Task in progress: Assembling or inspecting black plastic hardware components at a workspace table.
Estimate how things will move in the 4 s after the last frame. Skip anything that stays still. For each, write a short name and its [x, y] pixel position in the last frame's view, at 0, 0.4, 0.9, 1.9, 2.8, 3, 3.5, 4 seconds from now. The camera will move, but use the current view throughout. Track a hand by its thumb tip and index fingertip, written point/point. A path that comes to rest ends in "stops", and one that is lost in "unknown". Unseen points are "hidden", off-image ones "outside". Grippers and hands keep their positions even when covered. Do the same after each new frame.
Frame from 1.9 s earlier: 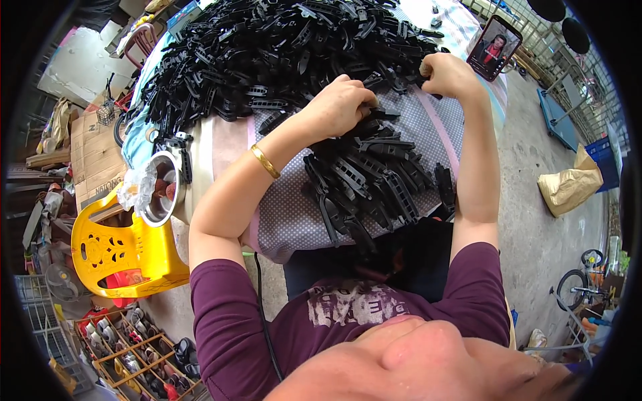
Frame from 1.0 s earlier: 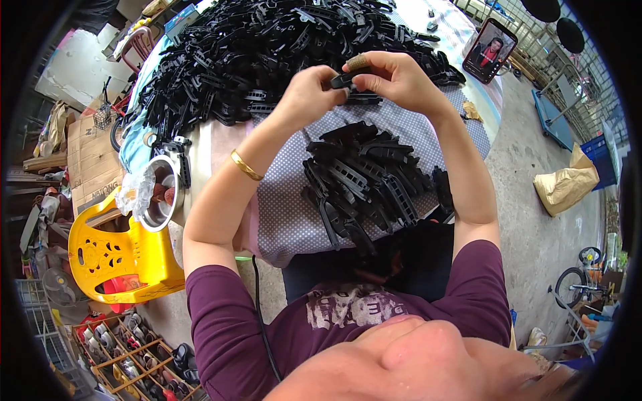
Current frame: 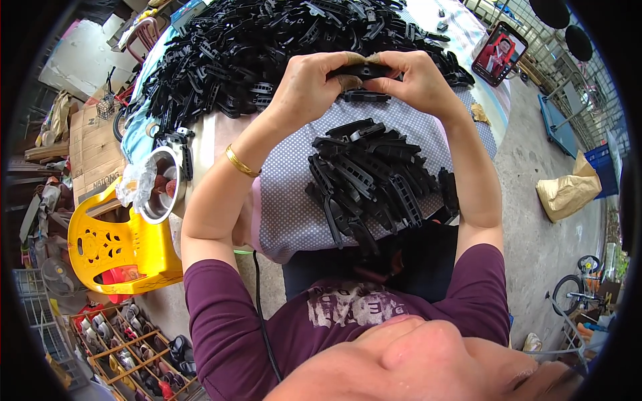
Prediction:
black plastic clip: [361, 70] [402, 166] hidden hidden hidden hidden hidden hidden
black plastic clip: hidden hidden [358, 117] [365, 71] hidden hidden hidden hidden
black plastic clip: [365, 96] [365, 96] [365, 96] hidden hidden [377, 96] [364, 73] [371, 70]
left hand: [353, 81]/[359, 58] [390, 166]/[406, 142] [347, 123]/[356, 112] [343, 62]/[342, 54] [391, 130]/[394, 120] [364, 103]/[372, 86] [361, 85]/[358, 68] [351, 72]/[357, 64]
right hand: [371, 87]/[363, 67] [445, 57]/[439, 48] [424, 68]/[420, 52] [357, 75]/[352, 40] [443, 53]/[441, 49] [427, 84]/[418, 69] [402, 68]/[393, 48] [362, 80]/[364, 64]

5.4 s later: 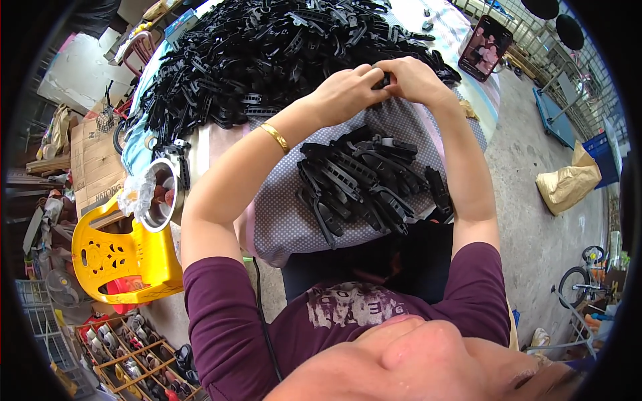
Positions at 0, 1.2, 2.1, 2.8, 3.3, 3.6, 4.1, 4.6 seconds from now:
black plastic clip: [381, 81] [333, 87] [325, 75] [333, 71] [372, 148] [372, 148] hidden hidden
black plastic clip: hidden hidden hidden hidden hidden [395, 30] [329, 80] [331, 75]
left hand: [362, 96]/[384, 94] [317, 81]/[323, 76] [322, 80]/[320, 64] [327, 82]/[329, 58] [360, 103]/[367, 95] [376, 84]/[387, 82] [310, 63]/[320, 63] [328, 85]/[329, 73]
right hand: [387, 84]/[376, 71] [348, 62]/[347, 52] [339, 76]/[338, 68] [346, 76]/[342, 62] [376, 70]/[376, 57] [395, 33]/[394, 29] [341, 86]/[330, 71] [342, 80]/[335, 61]

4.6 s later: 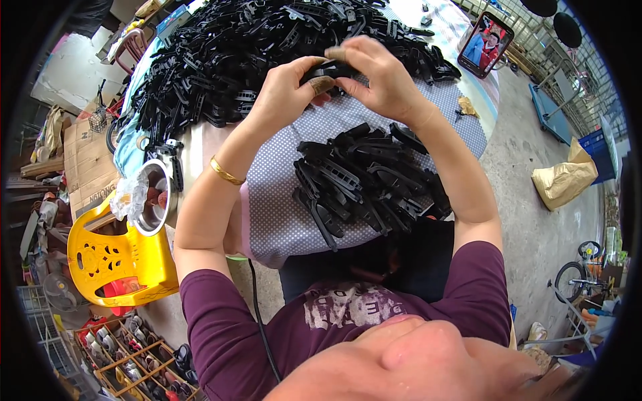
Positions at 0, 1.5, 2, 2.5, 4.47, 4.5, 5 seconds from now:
black plastic clip: hidden [351, 92] [325, 63] [321, 67] hidden hidden hidden
small black plastic clip piece: hidden [433, 53] [363, 44] [344, 70] hidden hidden hidden
left hand: [327, 80]/[329, 68] [334, 81]/[339, 78] [308, 65]/[313, 59] [330, 79]/[325, 50] [386, 79]/[389, 78] [382, 78]/[385, 77] [339, 57]/[333, 58]
right hand: [342, 76]/[335, 55] [435, 57]/[435, 49] [365, 50]/[361, 33] [338, 75]/[330, 58] [388, 48]/[396, 43] [386, 47]/[393, 43] [386, 42]/[386, 27]

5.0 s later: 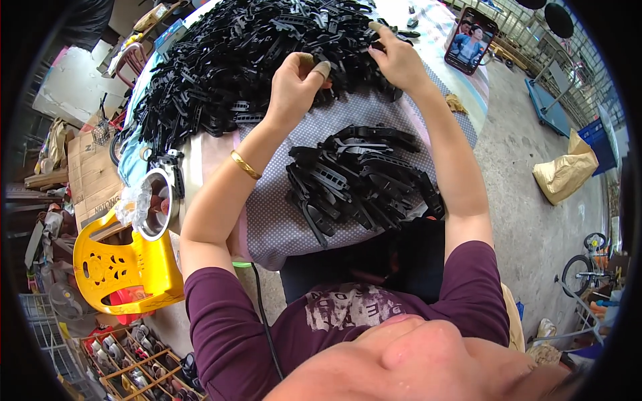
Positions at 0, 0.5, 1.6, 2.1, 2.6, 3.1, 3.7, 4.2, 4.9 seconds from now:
black plastic clip: [321, 64] [308, 60] [322, 71] [328, 69] [391, 164] [391, 164] [391, 164] [391, 164] hidden
small black plastic clip piece: [375, 44] [328, 63] [334, 72] [340, 67] hidden hidden hidden hidden hidden
black plastic clip: hidden hidden hidden hidden [360, 94] [361, 73] [336, 74] [336, 78] [375, 145]
left hand: [325, 64]/[320, 65] [311, 71]/[303, 57] [313, 69]/[314, 59] [329, 77]/[324, 51] [346, 93]/[360, 85] [336, 77]/[347, 64] [331, 84]/[335, 64] [324, 87]/[326, 62] [359, 158]/[377, 135]
right hand: [371, 46]/[371, 32] [327, 67]/[337, 55] [325, 81]/[333, 64] [337, 83]/[333, 65] [374, 102]/[362, 87] [376, 84]/[382, 72] [341, 82]/[342, 70] [342, 95]/[339, 71] [381, 61]/[394, 57]

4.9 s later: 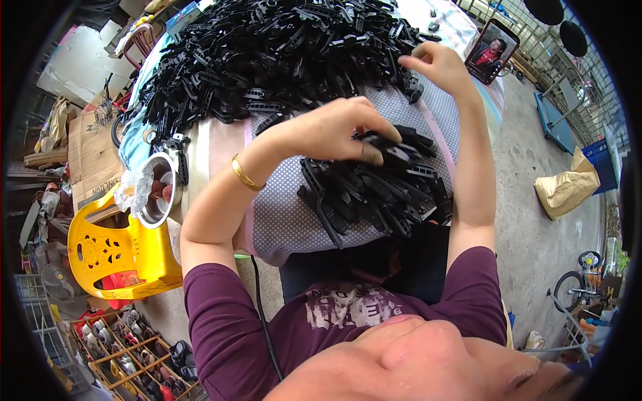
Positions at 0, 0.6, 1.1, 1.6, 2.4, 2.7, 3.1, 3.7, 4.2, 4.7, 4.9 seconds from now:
black plastic clip: hidden hidden [361, 60] [360, 68] [360, 56] [397, 112] hidden hidden hidden hidden hidden
black plastic clip: hidden hidden hidden hidden hidden hidden hidden [354, 49] [353, 64] [359, 61] [354, 52]
left hand: [374, 158]/[393, 136] [389, 78]/[395, 73] [350, 59]/[352, 53] [342, 63]/[353, 60] [356, 64]/[356, 40] [380, 114]/[393, 99] [352, 45]/[355, 28] [346, 55]/[341, 50] [346, 55]/[354, 58] [353, 66]/[357, 46] [356, 59]/[357, 38]
right hand: [400, 61]/[411, 58] [402, 81]/[411, 75] [369, 64]/[363, 50] [364, 70]/[367, 58] [369, 70]/[367, 51] [409, 51]/[415, 54] [406, 88]/[407, 73] [368, 58]/[361, 33] [359, 67]/[354, 56] [365, 76]/[360, 55] [367, 68]/[367, 50]

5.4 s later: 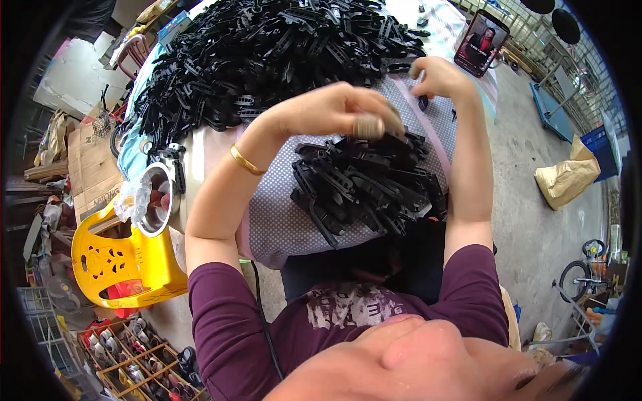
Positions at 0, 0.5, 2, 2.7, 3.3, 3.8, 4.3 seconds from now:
black plastic clip: [359, 80] [376, 104] [376, 104] hidden hidden hidden hidden
black plastic clip: hidden [380, 58] [346, 56] hidden hidden hidden hidden
black plastic clip: hidden hidden hidden [331, 55] [331, 60] [336, 66] [341, 65]
small black plastic clip piece: hidden hidden hidden hidden [383, 77] [358, 62] [356, 67]
left hand: [381, 134]/[392, 119] [351, 62]/[355, 54] [349, 66]/[341, 34] [326, 55]/[327, 48] [321, 56]/[330, 56] [331, 56]/[337, 64] [343, 75]/[341, 62]
right hand: [408, 86]/[411, 77] [390, 59]/[386, 52] [359, 69]/[355, 54] [378, 68]/[391, 64] [384, 72]/[378, 66] [368, 69]/[362, 56] [354, 71]/[350, 53]

